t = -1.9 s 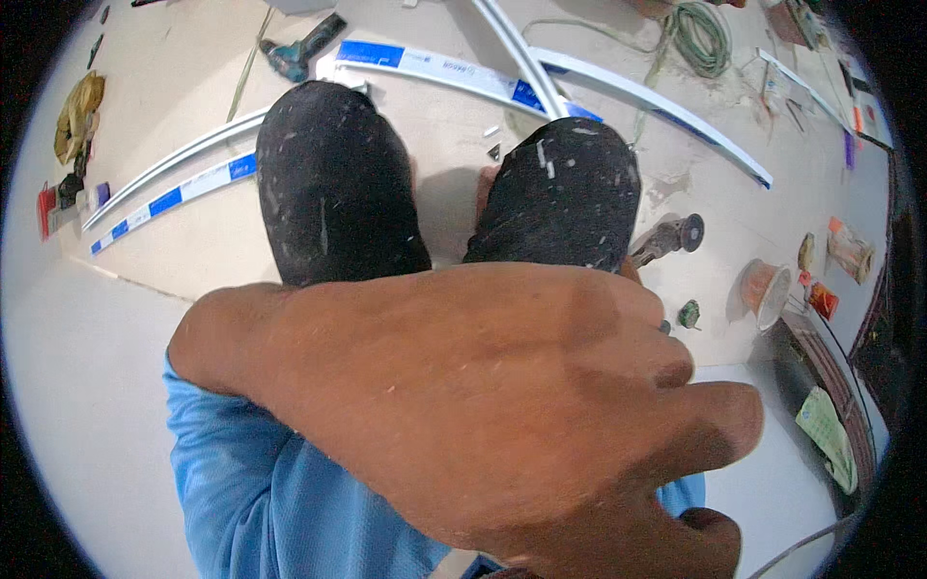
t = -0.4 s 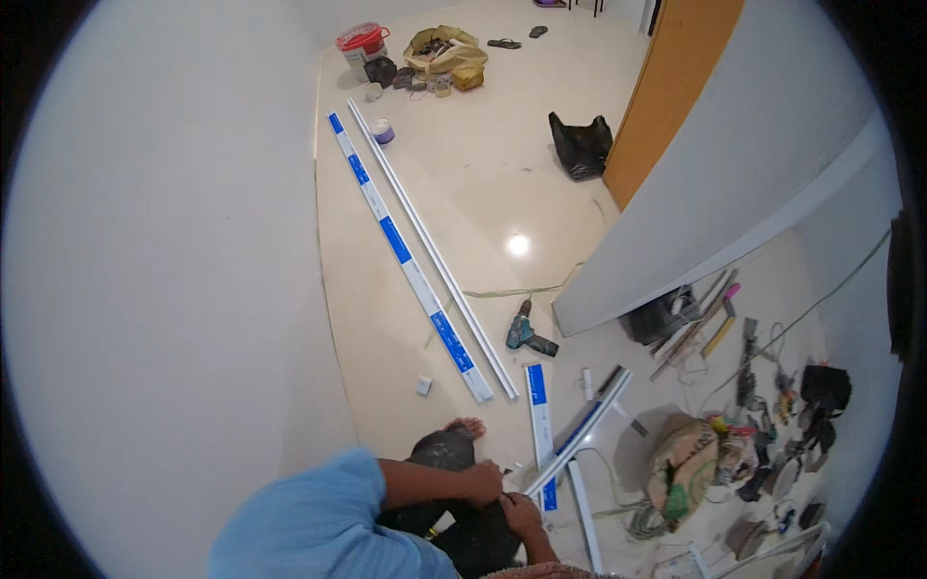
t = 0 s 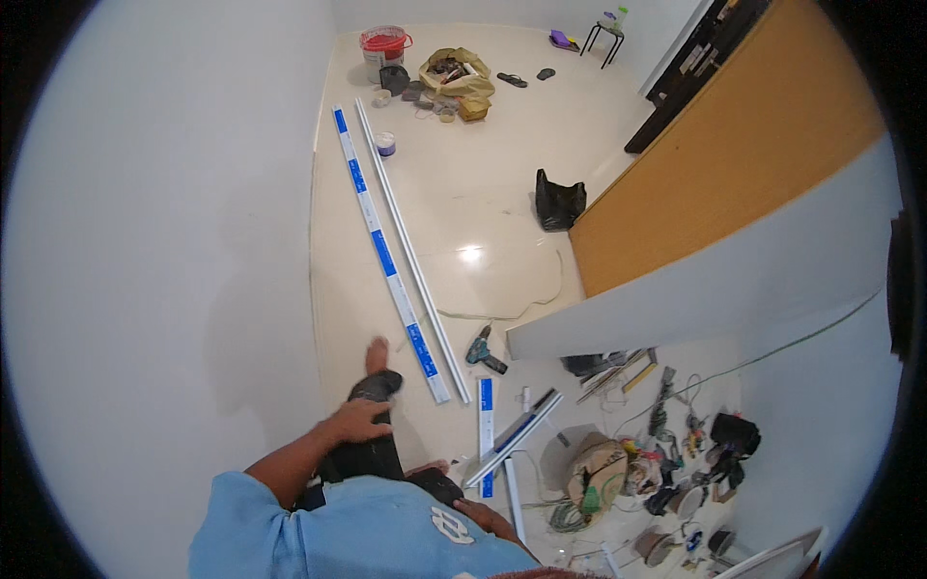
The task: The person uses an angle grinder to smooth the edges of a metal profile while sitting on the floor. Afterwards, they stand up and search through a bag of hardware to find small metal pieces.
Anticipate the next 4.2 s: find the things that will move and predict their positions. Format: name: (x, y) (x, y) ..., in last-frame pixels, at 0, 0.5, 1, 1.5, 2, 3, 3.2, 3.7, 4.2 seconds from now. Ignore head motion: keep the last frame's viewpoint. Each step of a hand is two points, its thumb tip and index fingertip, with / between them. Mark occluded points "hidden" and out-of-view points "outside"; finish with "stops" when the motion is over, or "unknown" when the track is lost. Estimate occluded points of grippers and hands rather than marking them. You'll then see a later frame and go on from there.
left hand: (392, 433)/(388, 405) (323, 335)/(318, 333) (343, 215)/(338, 221) outside (440, 41)/(438, 44) (427, 77)/(426, 79) (442, 68)/(433, 69) (430, 74)/(425, 73) (428, 81)/(432, 82)
right hand: (453, 498)/(454, 503) (472, 428)/(477, 423) (511, 273)/(514, 282) (514, 64)/(516, 69) (509, 67)/(510, 73) (441, 93)/(442, 98) (433, 89)/(434, 92) (453, 88)/(454, 91) (479, 83)/(478, 85)

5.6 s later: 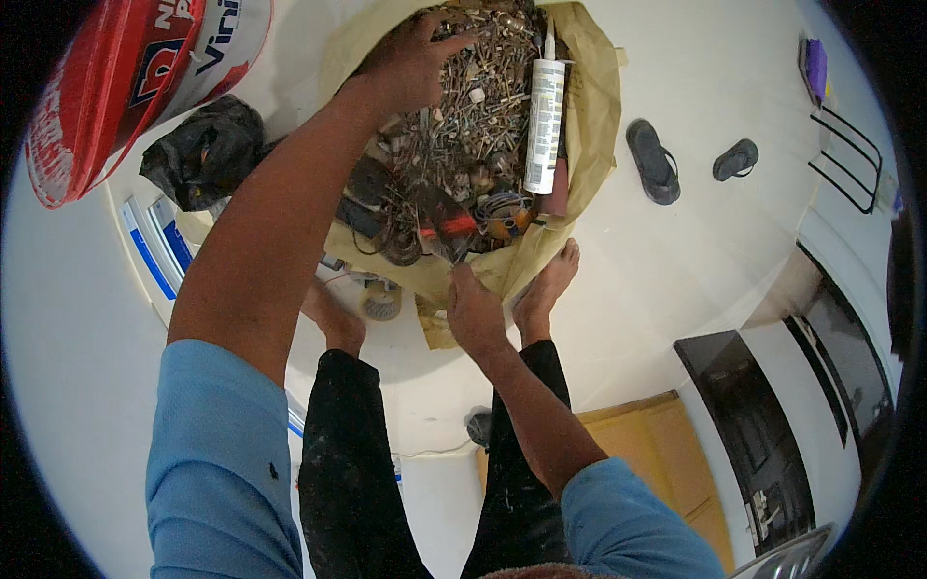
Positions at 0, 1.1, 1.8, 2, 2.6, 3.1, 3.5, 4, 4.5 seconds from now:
red-handled knife: (455, 263) (442, 282) stops
left hand: (427, 75)/(461, 32) (395, 306)/(400, 255) (415, 349)/(416, 325) (420, 350)/(422, 328) (431, 354)/(431, 328) stops
right hand: (451, 285)/(458, 276) (496, 87)/(496, 74) (496, 186)/(498, 178) (481, 151)/(478, 138) (479, 123)/(473, 115) (491, 140)/(480, 130) (478, 163)/(472, 150) (478, 158)/(481, 143) (468, 121)/(471, 106)

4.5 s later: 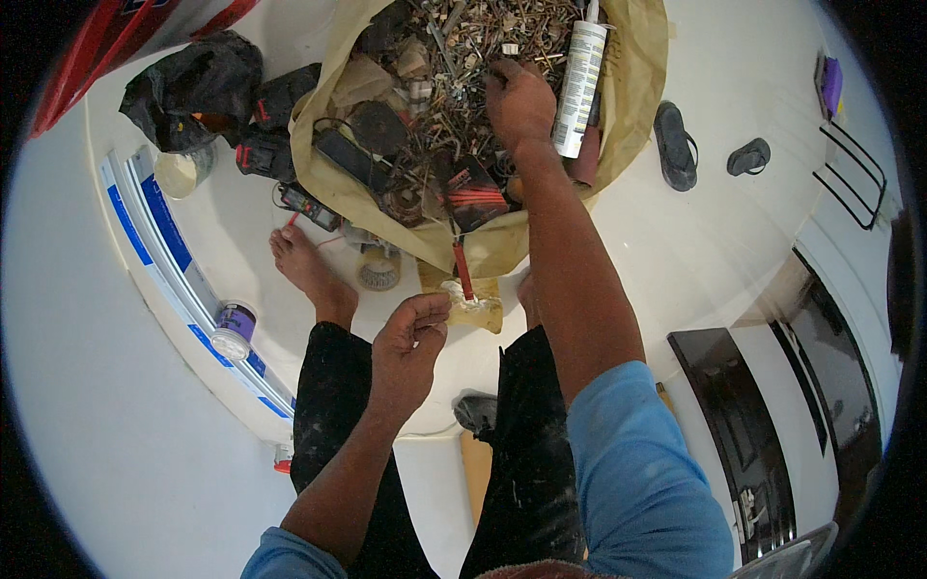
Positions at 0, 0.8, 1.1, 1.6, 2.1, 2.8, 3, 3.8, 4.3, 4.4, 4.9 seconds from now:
bunch of small screws: hidden hidden hidden hidden (412, 298) (419, 313) (423, 314) (425, 313) (411, 300) (405, 301) (415, 319)
left hand: (439, 328)/(443, 301) (442, 329)/(446, 303) (443, 329)/(447, 303) (434, 315)/(436, 291) (392, 294)/(393, 290) (408, 298)/(416, 297) (410, 297)/(419, 297) (412, 300)/(421, 296) (393, 299)/(400, 281) (387, 296)/(394, 279) (402, 307)/(413, 300)
right hand: (494, 79)/(499, 65) (502, 84)/(500, 59) (502, 80)/(503, 66) (481, 170)/(485, 159) (438, 261)/(442, 252) (458, 117)/(463, 118) (494, 87)/(498, 95) (514, 108)/(504, 100) (416, 304)/(421, 301) (414, 306)/(420, 301) (492, 113)/(497, 105)

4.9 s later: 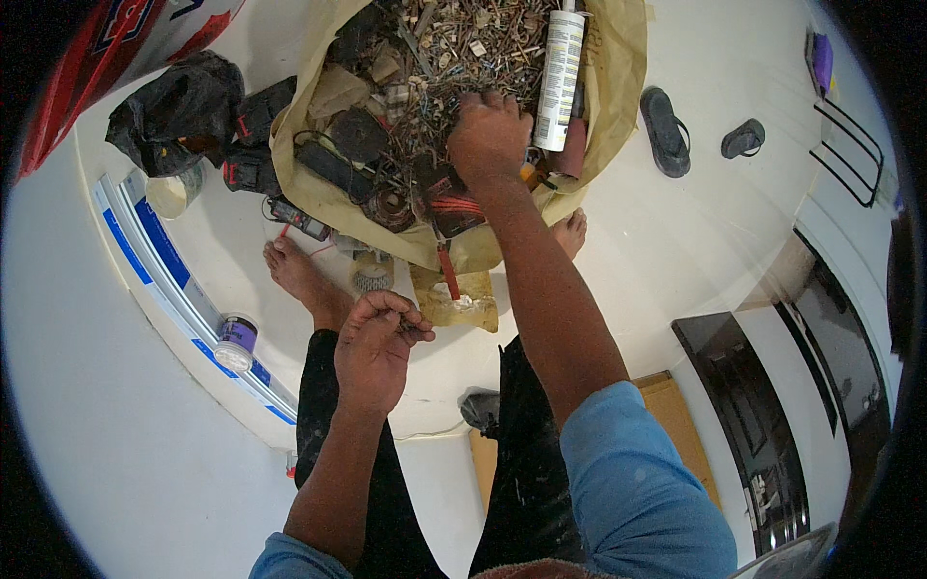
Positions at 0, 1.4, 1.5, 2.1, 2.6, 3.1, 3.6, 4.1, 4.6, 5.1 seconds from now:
bunch of small screws: (406, 324) (416, 322) (419, 321) (416, 321) (416, 322) (415, 324) (418, 323) (390, 312) (390, 313) (391, 301)
left hand: (391, 313)/(402, 306) (400, 312)/(413, 300) (403, 311)/(415, 300) (400, 313)/(413, 301) (400, 314)/(414, 305) (400, 314)/(414, 305) (401, 310)/(416, 304) (368, 297)/(381, 302) (375, 300)/(383, 303) (369, 296)/(381, 276)
right hand: (475, 110)/(480, 102) (431, 111)/(435, 84) (425, 129)/(423, 97) (478, 119)/(491, 111) (501, 90)/(494, 83) (479, 97)/(483, 88) (487, 129)/(476, 114) (414, 296)/(414, 258) (472, 110)/(491, 94) (447, 179)/(441, 153)

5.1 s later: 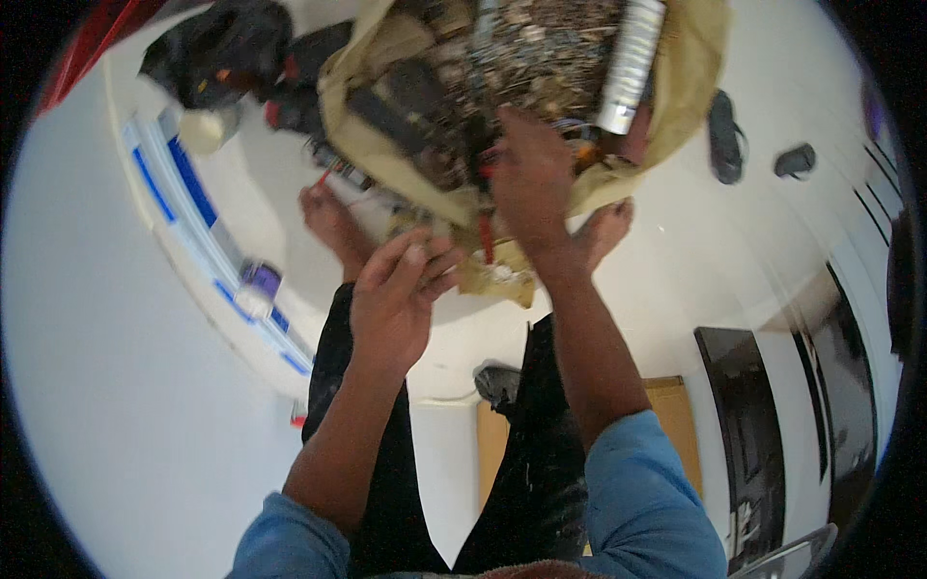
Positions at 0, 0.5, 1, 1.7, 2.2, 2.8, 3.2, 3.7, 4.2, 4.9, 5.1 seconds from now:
bunch of small screws: (432, 261) (430, 237) (418, 265) (430, 267) stops
left hand: (410, 253)/(424, 234) (408, 243)/(424, 223) (395, 245)/(405, 234) (409, 255)/(418, 247) stops
right hand: (504, 144)/(501, 116) (455, 240)/(456, 230) (513, 104)/(532, 80) (463, 96)/(462, 82) (541, 25)/(555, 29) (542, 34)/(548, 29) (537, 43)/(548, 40) (526, 40)/(537, 39) (538, 40)/(533, 31) (551, 44)/(539, 19) (557, 41)/(543, 20)

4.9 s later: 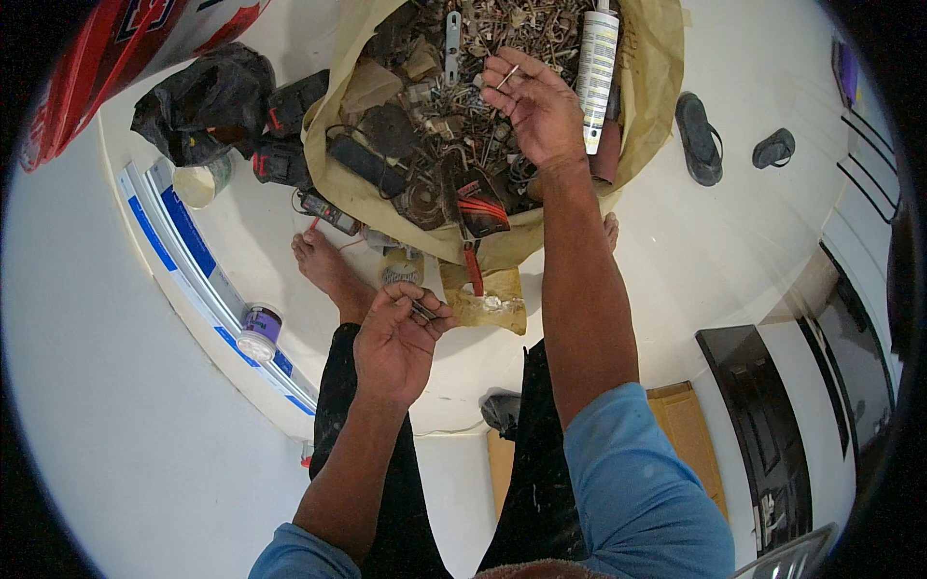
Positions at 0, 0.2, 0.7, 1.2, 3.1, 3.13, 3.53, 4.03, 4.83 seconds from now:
bunch of small screws: (423, 311) (422, 309) (419, 308) hidden (422, 319) (422, 319) (416, 313) (409, 298) (416, 301)
right hand: (515, 74)/(502, 51) (521, 72)/(506, 51) (495, 61)/(501, 55) (502, 68)/(495, 67) (471, 109)/(475, 96) (472, 108)/(476, 94) (515, 138)/(511, 139) (440, 271)/(441, 262) (522, 77)/(530, 83)

